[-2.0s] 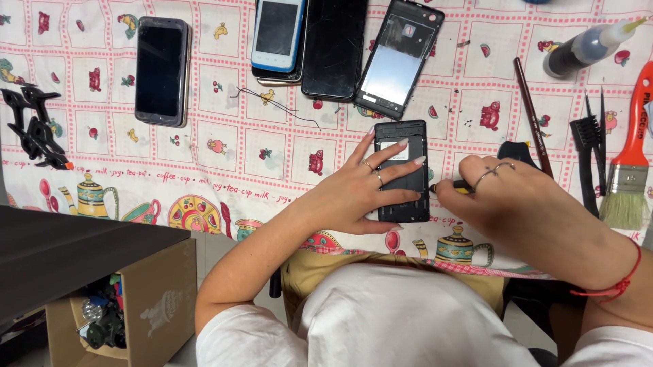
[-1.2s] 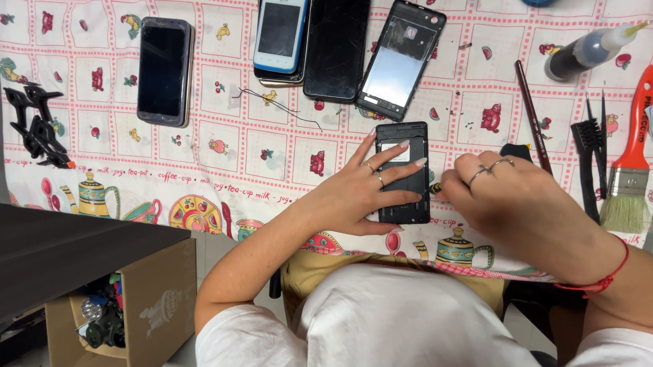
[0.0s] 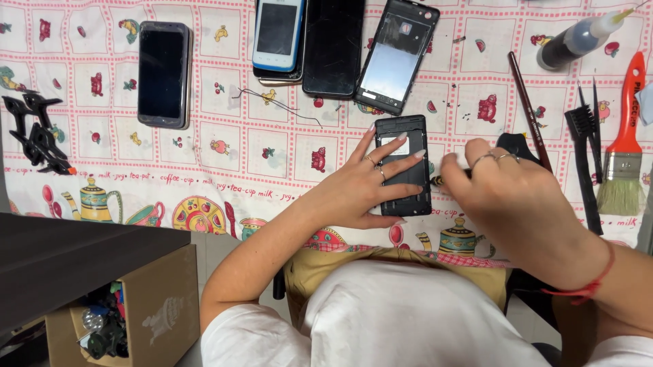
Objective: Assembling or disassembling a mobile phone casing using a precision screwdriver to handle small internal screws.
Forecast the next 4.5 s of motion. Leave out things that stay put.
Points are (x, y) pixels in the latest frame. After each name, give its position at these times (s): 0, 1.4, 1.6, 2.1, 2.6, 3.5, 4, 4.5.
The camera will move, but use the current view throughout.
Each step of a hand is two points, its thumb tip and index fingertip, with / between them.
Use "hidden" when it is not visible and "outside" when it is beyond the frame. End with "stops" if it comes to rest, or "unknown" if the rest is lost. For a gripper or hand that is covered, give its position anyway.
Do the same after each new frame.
black and yellow precision screwdriver: (454, 178) (481, 158) (527, 127) (550, 113) (547, 116) (480, 182) stops
right hand: (485, 158)/(471, 172) (486, 157)/(511, 161) (520, 126)/(533, 107) (567, 91)/(576, 107) (566, 92)/(573, 107) (483, 169)/(487, 171) (480, 172)/(484, 175) (476, 177)/(480, 180)

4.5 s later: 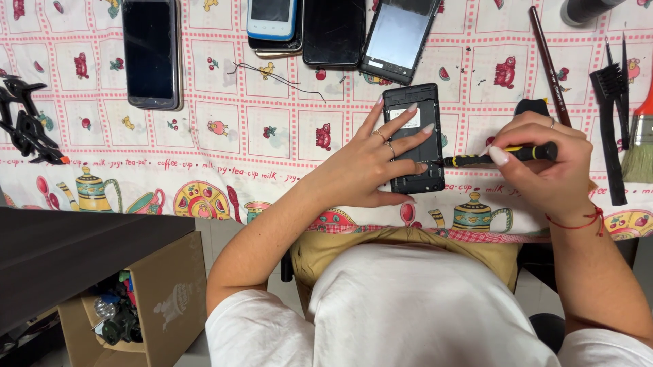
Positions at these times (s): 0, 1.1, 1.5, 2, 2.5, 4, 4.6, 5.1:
black and yellow precision screwdriver: (494, 156) hidden hidden (432, 165) hidden hidden (435, 162) hidden
right hand: (493, 147)/(496, 150) (486, 164)/(467, 168) (484, 164)/(469, 173) (469, 150)/(477, 180) (489, 149)/(476, 167) (470, 153)/(469, 171) (473, 150)/(475, 169) (472, 157)/(464, 175)

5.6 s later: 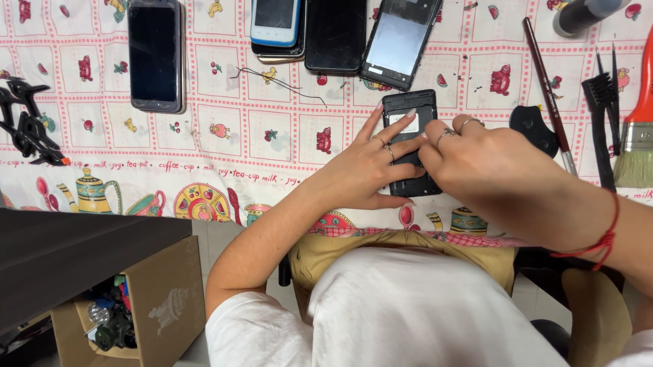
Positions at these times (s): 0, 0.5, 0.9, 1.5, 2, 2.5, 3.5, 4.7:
black phone with open back: (412, 144) (413, 143) (412, 144) (412, 147) (408, 161) (410, 163) (411, 158) (412, 155)
black and yellow precision screwdriver: hidden hidden hidden (493, 142) (548, 78) (554, 96) (536, 92) (489, 129)
left hand: (413, 203)/(416, 174) (412, 204)/(417, 175) (411, 203)/(418, 174) (398, 212)/(423, 176) (448, 206)/(416, 159) (411, 192)/(427, 158) (418, 188)/(410, 154) (420, 186)/(410, 155)
right hand: (472, 158)/(444, 153) (469, 158)/(461, 167) (473, 160)/(470, 177) (477, 144)/(516, 146) (555, 71)/(566, 71) (565, 81)/(570, 91) (537, 77)/(545, 83) (491, 112)/(494, 116)

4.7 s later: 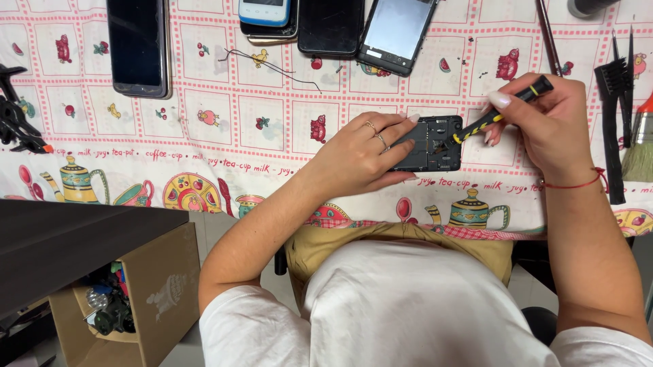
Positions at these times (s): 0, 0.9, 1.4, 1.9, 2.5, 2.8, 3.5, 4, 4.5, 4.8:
black and yellow precision screwdriver: (492, 117) (493, 116) (493, 116) (494, 117) (493, 116) (495, 119) (497, 123) (499, 122) (509, 120) (505, 125)
left hand: (417, 177)/(407, 144) (418, 177)/(410, 143) (418, 177)/(408, 144) (417, 177)/(409, 144) (418, 176)/(409, 143) (417, 177)/(409, 144) (417, 173)/(427, 150) stops
right hand: (494, 99)/(497, 103) (496, 96)/(499, 100) (496, 98)/(499, 101) (496, 97)/(497, 103) (495, 94)/(497, 101) (496, 99)/(502, 106) (497, 105)/(501, 111) (499, 103)/(506, 108) (520, 97)/(523, 100) (510, 105)/(514, 106)

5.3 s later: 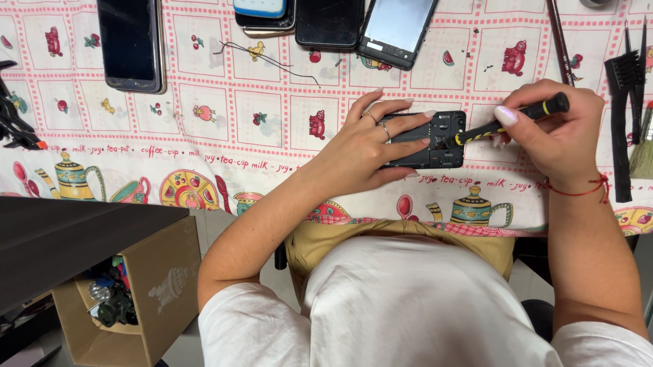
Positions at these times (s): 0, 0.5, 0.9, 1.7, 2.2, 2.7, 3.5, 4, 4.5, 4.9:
black and yellow precision screwdriver: (502, 124) (485, 145) (449, 153) (447, 149) hidden hidden hidden hidden hidden hidden
right hand: (499, 109)/(504, 111) (469, 162)/(479, 128) (442, 159)/(503, 157) (466, 160)/(491, 150) (452, 163)/(471, 158) (503, 157)/(470, 167) (511, 158)/(465, 165) (448, 153)/(456, 145) (456, 142)/(444, 143) (434, 150)/(450, 145)

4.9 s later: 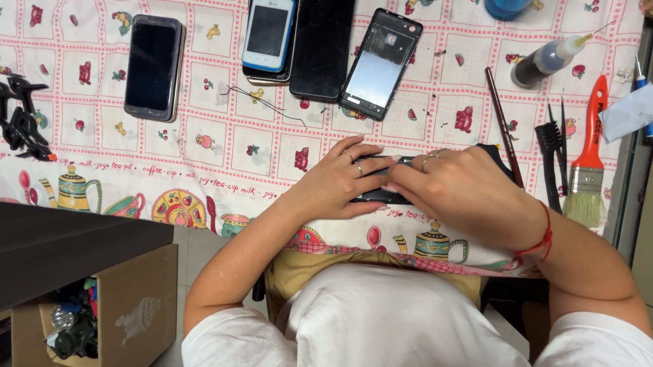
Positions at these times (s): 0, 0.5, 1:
right hand: (396, 185)/(410, 182) (410, 197)/(388, 180) (407, 192)/(416, 191)

